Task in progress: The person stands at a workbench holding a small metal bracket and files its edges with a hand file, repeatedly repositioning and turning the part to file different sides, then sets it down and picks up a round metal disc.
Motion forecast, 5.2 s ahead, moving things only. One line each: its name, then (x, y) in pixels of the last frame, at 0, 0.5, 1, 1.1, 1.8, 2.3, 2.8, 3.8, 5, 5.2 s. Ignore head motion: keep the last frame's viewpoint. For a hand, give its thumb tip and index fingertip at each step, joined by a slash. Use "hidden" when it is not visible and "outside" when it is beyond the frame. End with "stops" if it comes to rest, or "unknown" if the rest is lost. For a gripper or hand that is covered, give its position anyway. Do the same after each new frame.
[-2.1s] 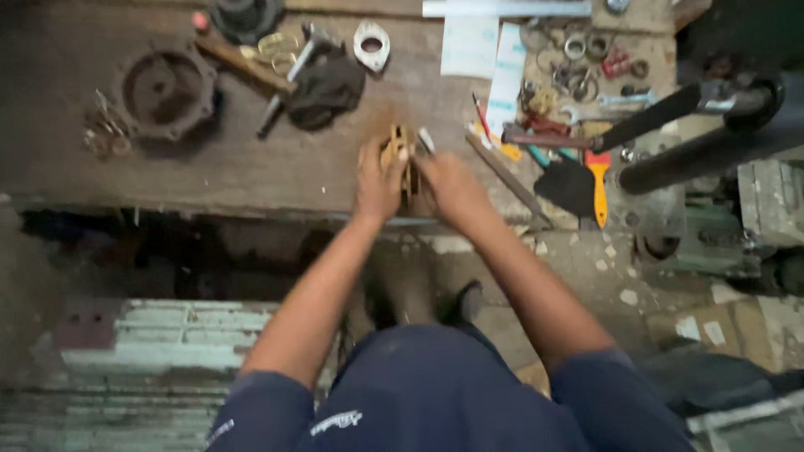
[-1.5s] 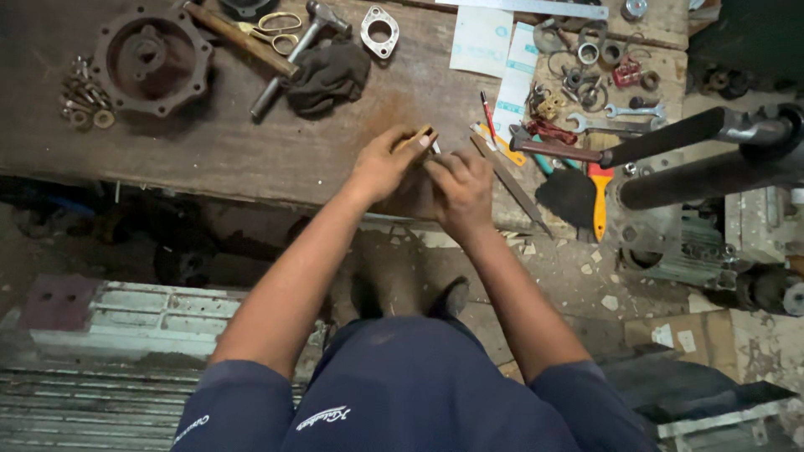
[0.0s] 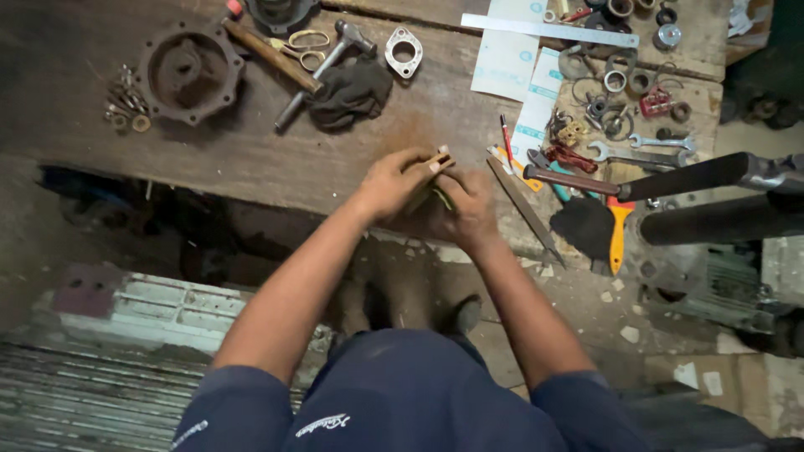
rusty round metal impeller disc: (423, 182) (418, 181) (412, 187) (409, 186) (418, 190) (431, 189) (440, 194) (417, 186) (402, 192) (404, 190)
small dark piece of sandpaper: (442, 198) (468, 191) (491, 186) (486, 193) hidden hidden hidden hidden hidden hidden
left hand: (430, 167)/(430, 158) (433, 169)/(431, 159) (420, 168)/(426, 159) (413, 174)/(422, 163) (440, 177)/(435, 167) (450, 176)/(437, 168) (457, 179)/(441, 170) (429, 172)/(419, 166) (417, 180)/(413, 172) (416, 180)/(412, 170)
right hand: (432, 199)/(429, 181) (431, 199)/(428, 193) (483, 183)/(482, 175) (473, 195)/(476, 184) (423, 223)/(416, 213) (436, 239)/(428, 226) (456, 221)/(454, 207) (424, 217)/(416, 203) (418, 219)/(405, 206) (421, 218)/(410, 200)

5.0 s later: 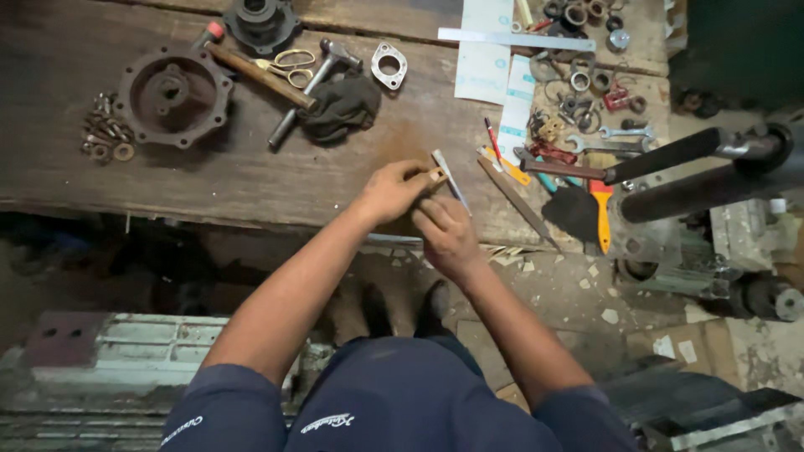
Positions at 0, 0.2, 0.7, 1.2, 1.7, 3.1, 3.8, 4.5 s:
rusty round metal impeller disc: (420, 191) (422, 189) (415, 193) (408, 201) (406, 199) (406, 196) (408, 205) (392, 212)
left hand: (436, 177)/(427, 172) (435, 178)/(425, 170) (425, 180)/(421, 178) (423, 185)/(418, 182) (422, 183)/(416, 180) (422, 178)/(412, 180) (423, 182)/(412, 175) (411, 192)/(405, 196)
right hand: (438, 215)/(427, 203) (440, 214)/(430, 197) (444, 215)/(434, 198) (434, 226)/(423, 206) (420, 226)/(406, 215) (426, 216)/(417, 205) (445, 212)/(439, 199) (419, 222)/(406, 205)

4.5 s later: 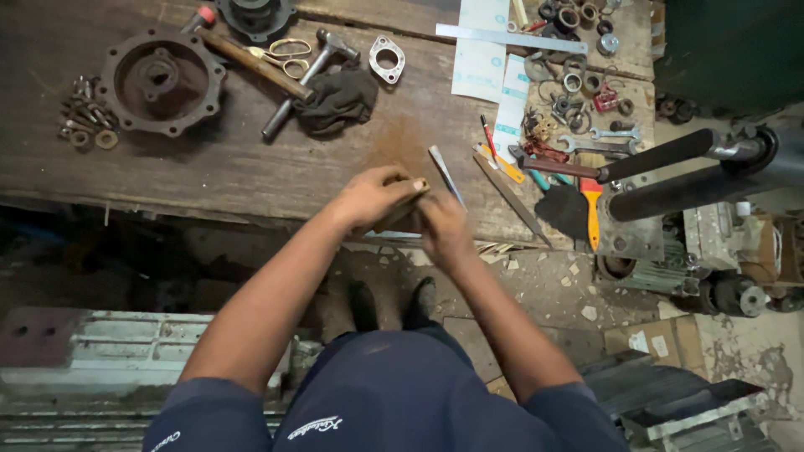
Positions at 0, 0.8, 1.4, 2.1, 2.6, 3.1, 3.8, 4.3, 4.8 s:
rusty round metal impeller disc: (398, 206) (405, 181) (412, 192) (404, 167) (388, 183) (399, 173) (400, 171) (401, 168) (392, 177)
small dark piece of sandpaper: (452, 218) (463, 235) (443, 282) (442, 287) (451, 236) hidden hidden hidden hidden
left hand: (419, 185)/(410, 190) (428, 170)/(405, 157) (436, 173)/(404, 164) (407, 144)/(391, 140) (396, 177)/(399, 158) (410, 159)/(403, 155) (409, 154)/(402, 153) (408, 154)/(406, 154) (394, 163)/(392, 157)
right hand: (424, 216)/(413, 199) (460, 235)/(456, 223) (440, 284)/(437, 274) (436, 292)/(435, 284) (448, 236)/(443, 223) (411, 198)/(404, 180) (409, 192)/(405, 177) (405, 195)/(401, 181) (415, 195)/(412, 177)

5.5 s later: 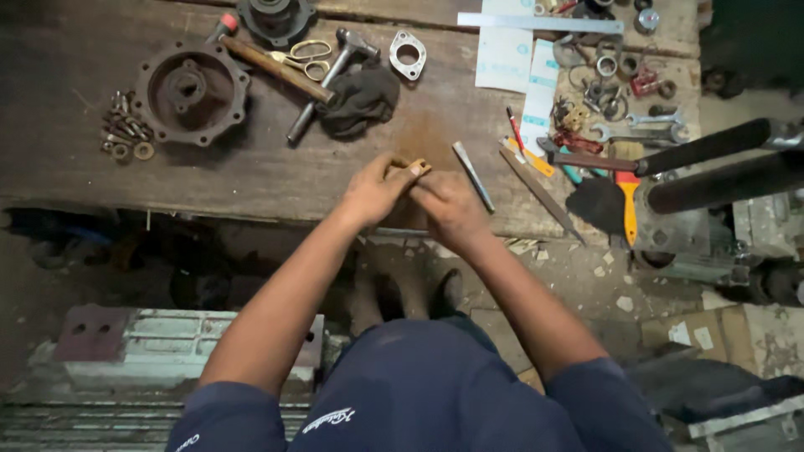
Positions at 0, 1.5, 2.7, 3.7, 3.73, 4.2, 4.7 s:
rusty round metal impeller disc: (406, 182) (408, 182) (400, 189) (433, 176) stops
left hand: (416, 171)/(403, 166) (414, 169)/(402, 163) (403, 180)/(396, 169) (450, 162)/(442, 149) (451, 164)/(442, 153) (453, 166)/(439, 163) (444, 160)/(433, 158)
right hand: (414, 213)/(407, 200) (425, 204)/(415, 188) (430, 206)/(419, 192) (442, 224)/(431, 206) (443, 223)/(432, 205) (448, 210)/(435, 195) (429, 217)/(421, 204)

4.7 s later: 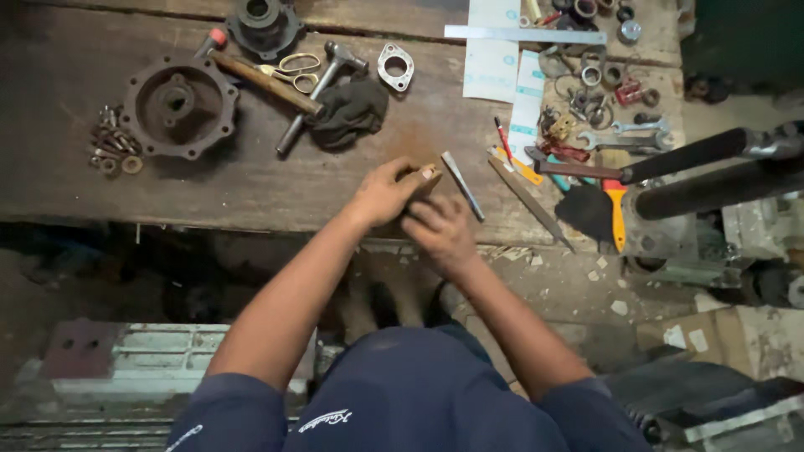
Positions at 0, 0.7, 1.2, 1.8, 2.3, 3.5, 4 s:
rusty round metal impeller disc: (416, 188) (414, 181) (421, 180) (427, 188) (432, 186) (436, 180) (437, 180)
small dark piece of sandpaper: hidden hidden hidden (476, 210) hidden hidden (454, 196)
left hand: (430, 172)/(419, 170) (426, 166)/(416, 172) (431, 166)/(424, 168) (436, 172)/(426, 172) (444, 167)/(432, 171) (441, 160)/(429, 164) (439, 160)/(424, 161)
right hand: (416, 228)/(408, 215) (426, 216)/(418, 197) (433, 210)/(427, 190) (475, 213)/(477, 202) (451, 219)/(445, 202) (458, 212)/(453, 192) (455, 214)/(447, 202)

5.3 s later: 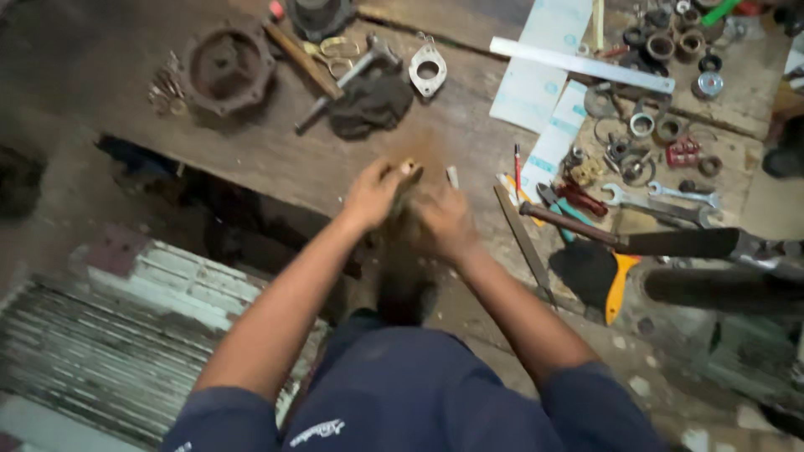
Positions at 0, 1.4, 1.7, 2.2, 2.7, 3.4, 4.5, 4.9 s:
left hand: (405, 168)/(397, 169) (405, 174)/(408, 176) (403, 173)/(401, 171) (402, 174)/(402, 173) (405, 171)/(404, 169) (411, 175)/(413, 168) stops
right hand: (421, 209)/(413, 194) (389, 222)/(381, 205) (393, 220)/(383, 202) (391, 213)/(389, 200) (406, 213)/(403, 190) (405, 220)/(403, 203) (424, 220)/(419, 195) (413, 218)/(407, 197)

